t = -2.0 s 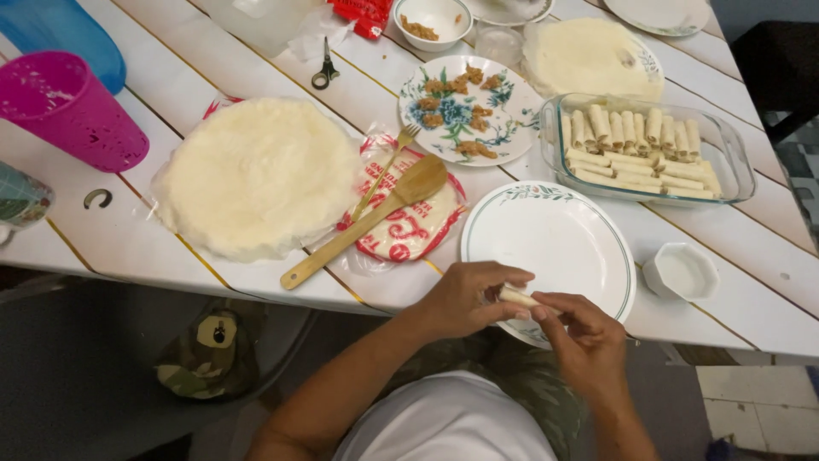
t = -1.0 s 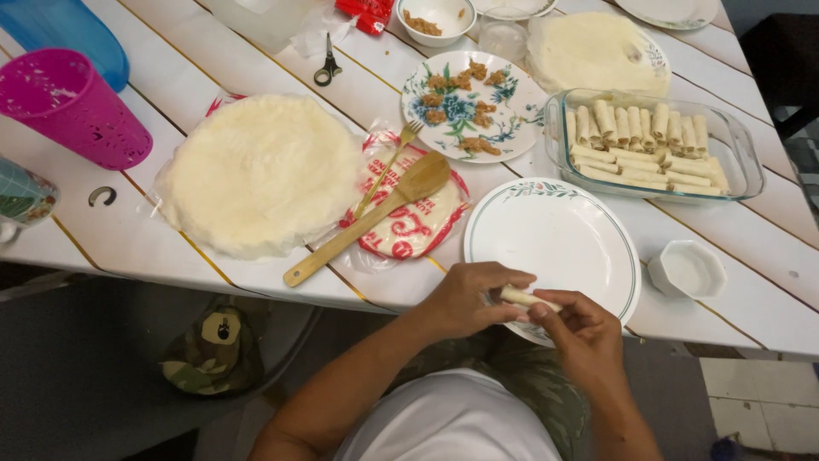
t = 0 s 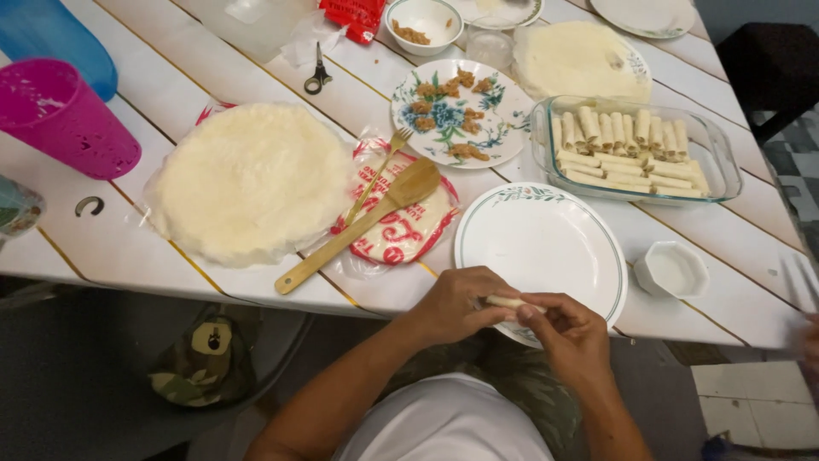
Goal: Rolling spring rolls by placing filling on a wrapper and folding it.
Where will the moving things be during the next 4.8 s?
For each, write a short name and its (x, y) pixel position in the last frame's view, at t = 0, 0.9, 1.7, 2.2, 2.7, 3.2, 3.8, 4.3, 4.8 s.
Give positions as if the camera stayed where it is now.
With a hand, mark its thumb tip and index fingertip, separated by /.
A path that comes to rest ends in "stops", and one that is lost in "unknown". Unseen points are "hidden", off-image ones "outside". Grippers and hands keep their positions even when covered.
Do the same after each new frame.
rolled spring roll: (514, 303) (523, 286) (575, 204) (545, 227) (552, 223) (551, 228) (598, 133) (578, 140) (575, 146)
left hand: (512, 313)/(518, 295) (525, 291)/(531, 279) (523, 263)/(514, 217) (541, 215)/(539, 183) (533, 223)/(542, 211) (540, 231)/(544, 208) (485, 268)/(467, 236) (484, 266)/(467, 237) (480, 262)/(467, 234)
right hand: (523, 309)/(522, 300) (532, 292)/(528, 285) (592, 213)/(589, 212) (562, 230)/(556, 225) (549, 241)/(547, 220) (555, 240)/(553, 224) (601, 136)/(602, 130) (586, 140)/(582, 137) (587, 146)/(584, 138)

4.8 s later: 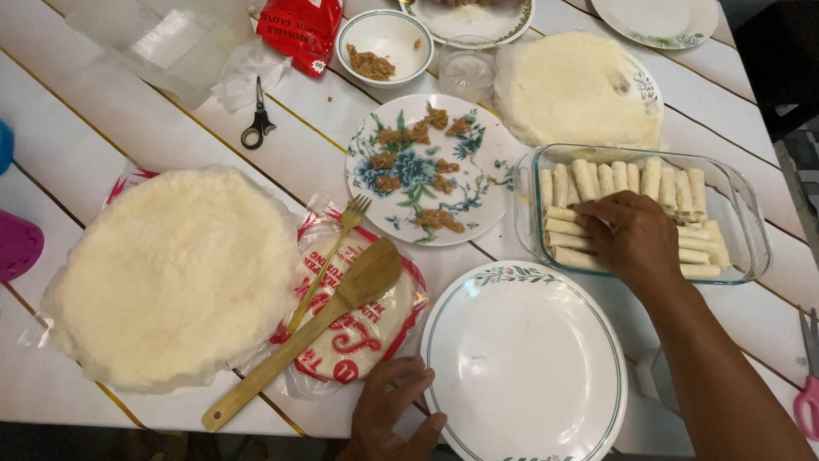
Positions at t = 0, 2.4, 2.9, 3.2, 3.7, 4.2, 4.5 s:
rolled spring roll: (568, 215) hidden hidden hidden hidden hidden (583, 244)
thin round spring roll wrapper: hidden (155, 298) (182, 303) (161, 308) (141, 308) (306, 414) outside
left hand: (442, 413)/(426, 376) (214, 369)/(199, 323) (200, 318)/(205, 304) (154, 278)/(165, 272) (139, 217)/(153, 211) (331, 336)/(343, 329) (463, 395)/(467, 394)

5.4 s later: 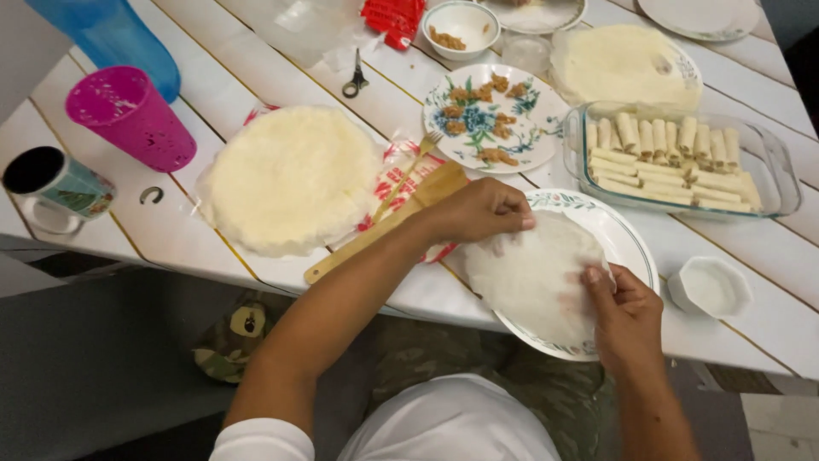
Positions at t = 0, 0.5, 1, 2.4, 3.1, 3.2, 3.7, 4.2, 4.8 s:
thin round spring roll wrapper: (537, 271) (551, 283) (564, 279) (593, 307) (586, 301) (586, 301) (586, 298) (593, 301) (584, 301)
left hand: (532, 224)/(527, 230) (565, 244)/(546, 245) (569, 238)/(560, 242) (603, 275)/(591, 274) (587, 245)/(547, 272) (586, 246)/(540, 269) (587, 267)/(575, 279) (589, 275)/(571, 289) (578, 305)/(570, 288)
right hand: (591, 269)/(582, 265) (608, 251)/(592, 270) (603, 242)/(596, 246) (638, 284)/(631, 266) (634, 283)/(628, 291) (639, 281)/(629, 292) (623, 287)/(633, 267) (637, 289)/(644, 283) (629, 283)/(627, 282)

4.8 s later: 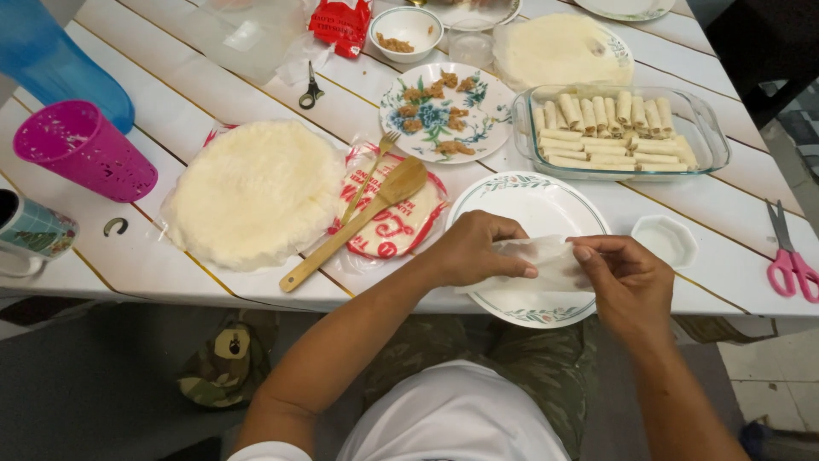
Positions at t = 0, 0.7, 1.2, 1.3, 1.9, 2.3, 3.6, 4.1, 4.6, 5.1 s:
thin round spring roll wrapper: (537, 266) (525, 272) (520, 270) (520, 270) (524, 270) (521, 263) (522, 265) (522, 255) (537, 253) (541, 212)
left hand: (535, 273)/(528, 259) (521, 245)/(515, 258) (509, 231)/(505, 259) (505, 231)/(500, 257) (518, 256)/(514, 257) (503, 220)/(508, 242) (504, 211)/(511, 221) (509, 203)/(521, 208) (540, 199)/(559, 203) (583, 191)/(592, 206)
right hand: (579, 247)/(577, 246) (572, 259)/(571, 257) (569, 251)/(571, 248) (569, 251)/(571, 249) (573, 257)/(572, 231) (548, 274)/(567, 243) (555, 265)/(553, 266) (558, 266)/(555, 272) (572, 277)/(571, 264) (579, 246)/(597, 207)

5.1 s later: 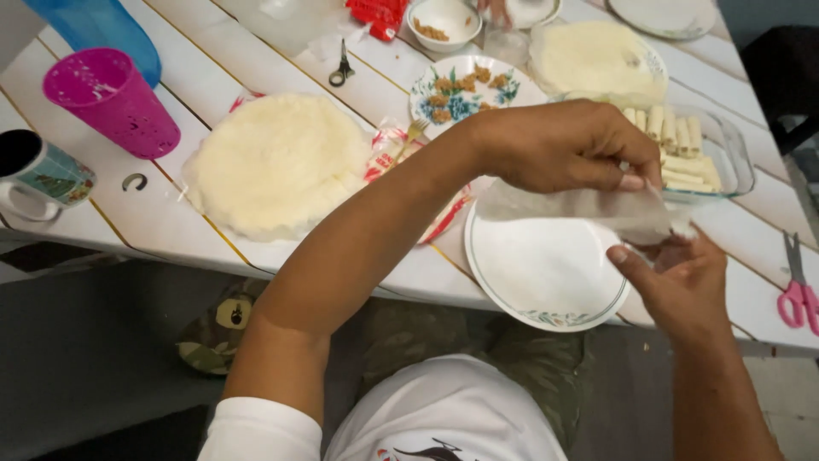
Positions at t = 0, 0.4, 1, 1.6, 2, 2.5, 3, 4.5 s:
thin round spring roll wrapper: (582, 209) (572, 228) (554, 262) (535, 271) (536, 261) (538, 258) (539, 262) (531, 254)
left hand: (639, 189)/(644, 206) (632, 180)/(633, 195) (595, 210)/(593, 215) (560, 227)/(559, 234) (546, 215)/(544, 218) (543, 211)/(539, 218) (528, 220)/(526, 223) (506, 230)/(519, 208)
right hand: (611, 248)/(633, 211) (618, 244)/(615, 234) (607, 257)/(585, 259) (581, 265)/(586, 289) (582, 246)/(581, 257) (585, 234)/(586, 240) (581, 230)/(586, 228) (533, 266)/(531, 261)

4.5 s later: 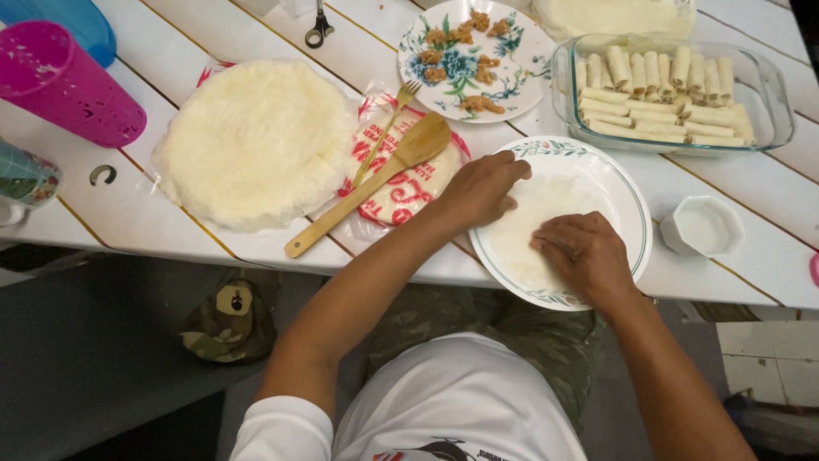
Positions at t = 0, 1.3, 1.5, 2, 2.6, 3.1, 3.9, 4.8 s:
thin round spring roll wrapper: (537, 230) (509, 190) (509, 190) (551, 227) (546, 235) stops
left hand: (509, 205)/(523, 180) (462, 233)/(462, 221) (469, 232)/(470, 221) (517, 277)/(506, 251) (516, 289)/(508, 251) (500, 284)/(488, 245) (497, 284)/(489, 247) (361, 149)/(352, 151)
right hand: (539, 243)/(537, 237) (514, 137)/(509, 117) (540, 194)/(539, 175) (581, 251)/(575, 240) (544, 169)/(546, 149) (474, 106)/(483, 88) (472, 101)/(478, 104) (471, 101)/(476, 107)

